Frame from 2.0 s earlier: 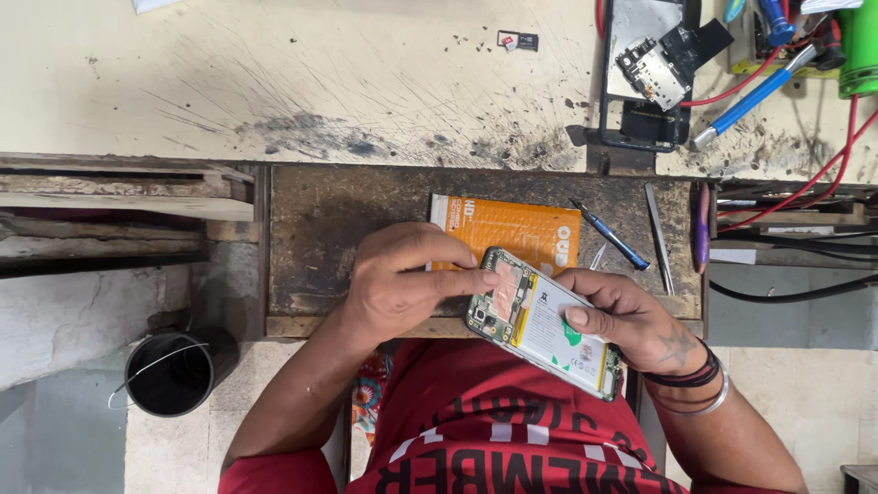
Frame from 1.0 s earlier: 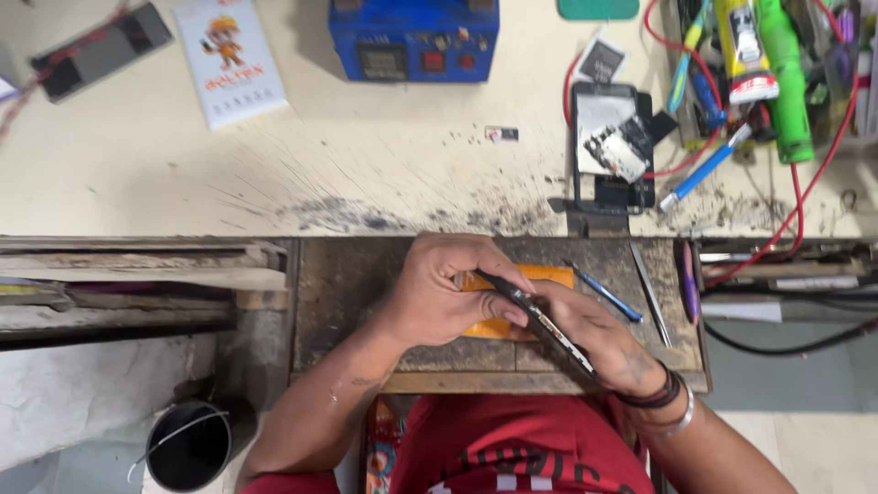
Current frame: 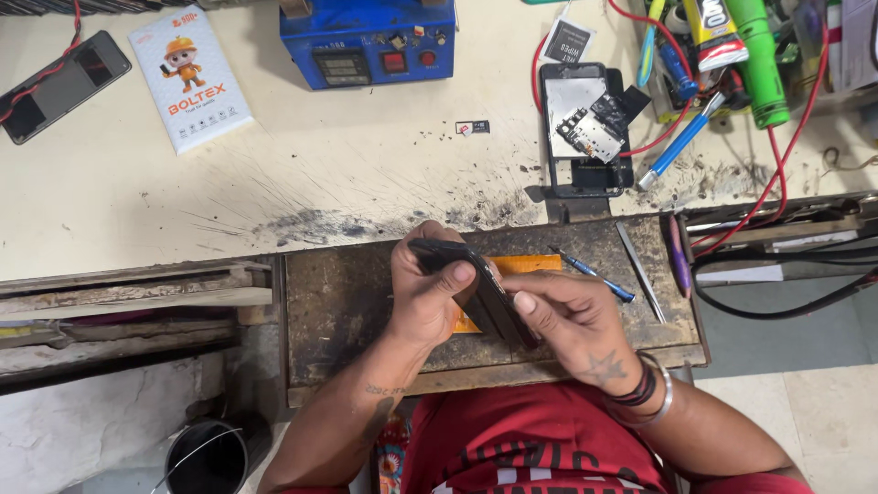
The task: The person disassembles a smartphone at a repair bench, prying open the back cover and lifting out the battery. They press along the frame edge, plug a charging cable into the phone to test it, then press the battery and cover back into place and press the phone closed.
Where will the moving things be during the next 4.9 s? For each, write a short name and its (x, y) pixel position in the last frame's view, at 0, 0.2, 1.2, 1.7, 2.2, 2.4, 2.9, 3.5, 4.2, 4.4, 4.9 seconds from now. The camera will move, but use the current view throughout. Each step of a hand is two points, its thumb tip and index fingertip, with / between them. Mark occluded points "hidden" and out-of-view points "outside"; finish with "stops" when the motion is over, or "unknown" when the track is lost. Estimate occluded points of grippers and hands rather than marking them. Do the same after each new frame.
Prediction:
right hand: (519, 299)/(502, 285) (520, 308)/(508, 294) (512, 322)/(501, 308) (515, 326)/(504, 309) (517, 328)/(505, 312) (517, 327)/(507, 310) stops

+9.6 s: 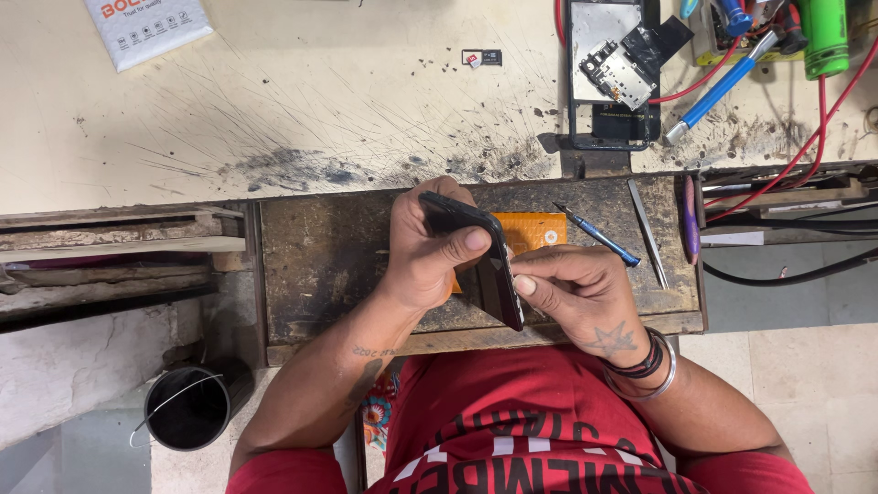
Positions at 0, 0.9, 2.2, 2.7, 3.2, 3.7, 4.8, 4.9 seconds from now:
black smartphone with exposed battery: (480, 258) (480, 259) (476, 257) (478, 259) (478, 258) (481, 257) (527, 238) (525, 244)
left hand: (482, 233)/(460, 229) (482, 234)/(465, 229) (479, 233)/(459, 226) (483, 235)/(463, 228) (481, 232)/(461, 226) (486, 234)/(468, 227) (519, 315)/(508, 181) (522, 311)/(512, 183)
right hand: (522, 285)/(513, 269) (522, 286)/(513, 271) (518, 284)/(509, 269) (521, 288)/(512, 272) (520, 285)/(513, 269) (523, 286)/(516, 270) (554, 263)/(557, 243) (555, 272)/(549, 227)

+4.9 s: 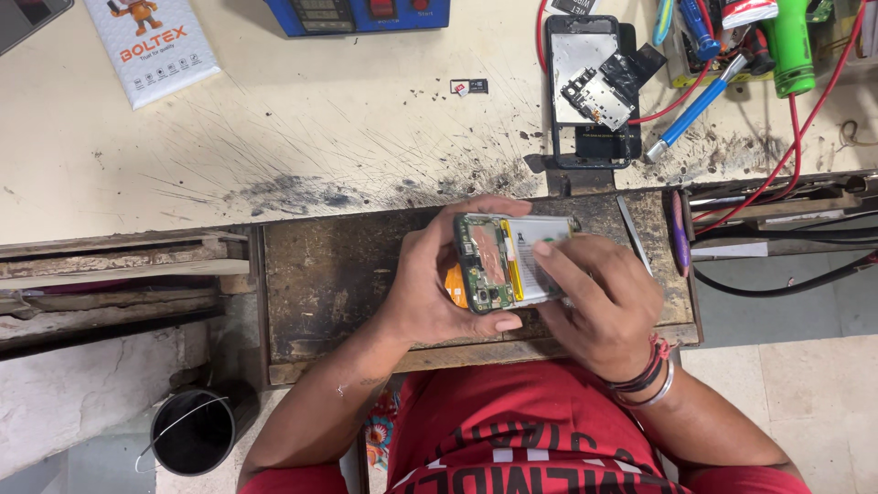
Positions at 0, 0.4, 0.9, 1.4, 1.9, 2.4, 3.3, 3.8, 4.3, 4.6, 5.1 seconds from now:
black smartphone with exposed battery: (519, 261) (522, 267) (521, 270) (521, 271) (518, 265) (496, 306) (472, 279) (465, 286) stops
left hand: (516, 325)/(504, 202) (524, 321)/(517, 216) (511, 319)/(510, 220) (513, 318)/(512, 223) (480, 333)/(491, 214) (489, 326)/(482, 309) (471, 274)/(464, 263) (469, 271)/(467, 258) stops
right hand: (550, 287)/(540, 244) (526, 300)/(512, 248) (525, 296)/(515, 240) (518, 305)/(512, 243) (549, 286)/(537, 262) (535, 319)/(520, 294) (523, 309)/(513, 294) (515, 316)/(505, 303) stops

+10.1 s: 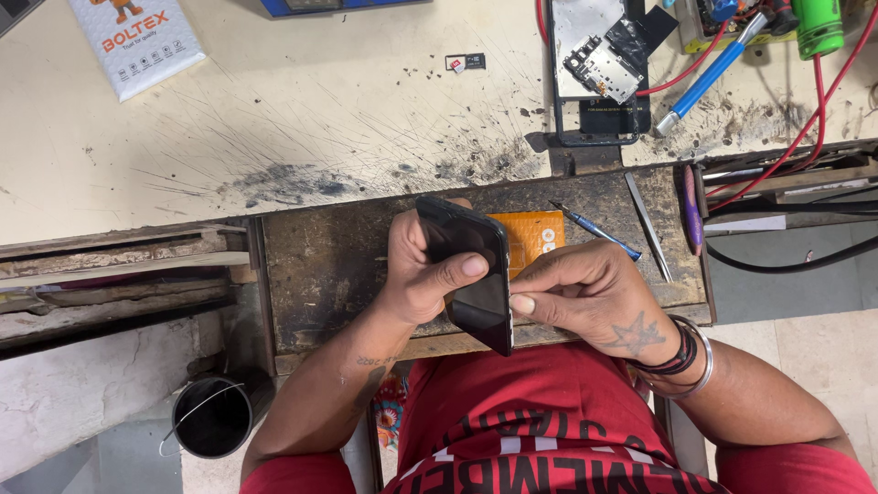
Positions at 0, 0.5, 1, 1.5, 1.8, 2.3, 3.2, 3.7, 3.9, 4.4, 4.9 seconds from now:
black smartphone with exposed battery: (469, 273) (471, 272) (472, 271) (473, 270) (475, 269) (475, 239) (488, 225) (480, 218) (451, 209) (443, 204) (438, 205)
left hand: (484, 261)/(477, 250) (484, 260)/(477, 249) (486, 258)/(486, 243) (485, 253)/(486, 236) (487, 251)/(482, 248) (490, 211)/(492, 201) (483, 219)/(497, 204) (478, 215)/(500, 217) (447, 211)/(481, 195) (438, 207)/(467, 188) (434, 204)/(464, 190)
right hand: (520, 308)/(511, 298) (521, 306)/(513, 296) (524, 304)/(515, 293) (524, 300)/(515, 289) (530, 293)/(516, 284) (508, 279)/(498, 256) (525, 259)/(507, 243) (526, 244)/(501, 235) (585, 214)/(541, 214) (588, 219)/(570, 219) (564, 227)/(553, 222)

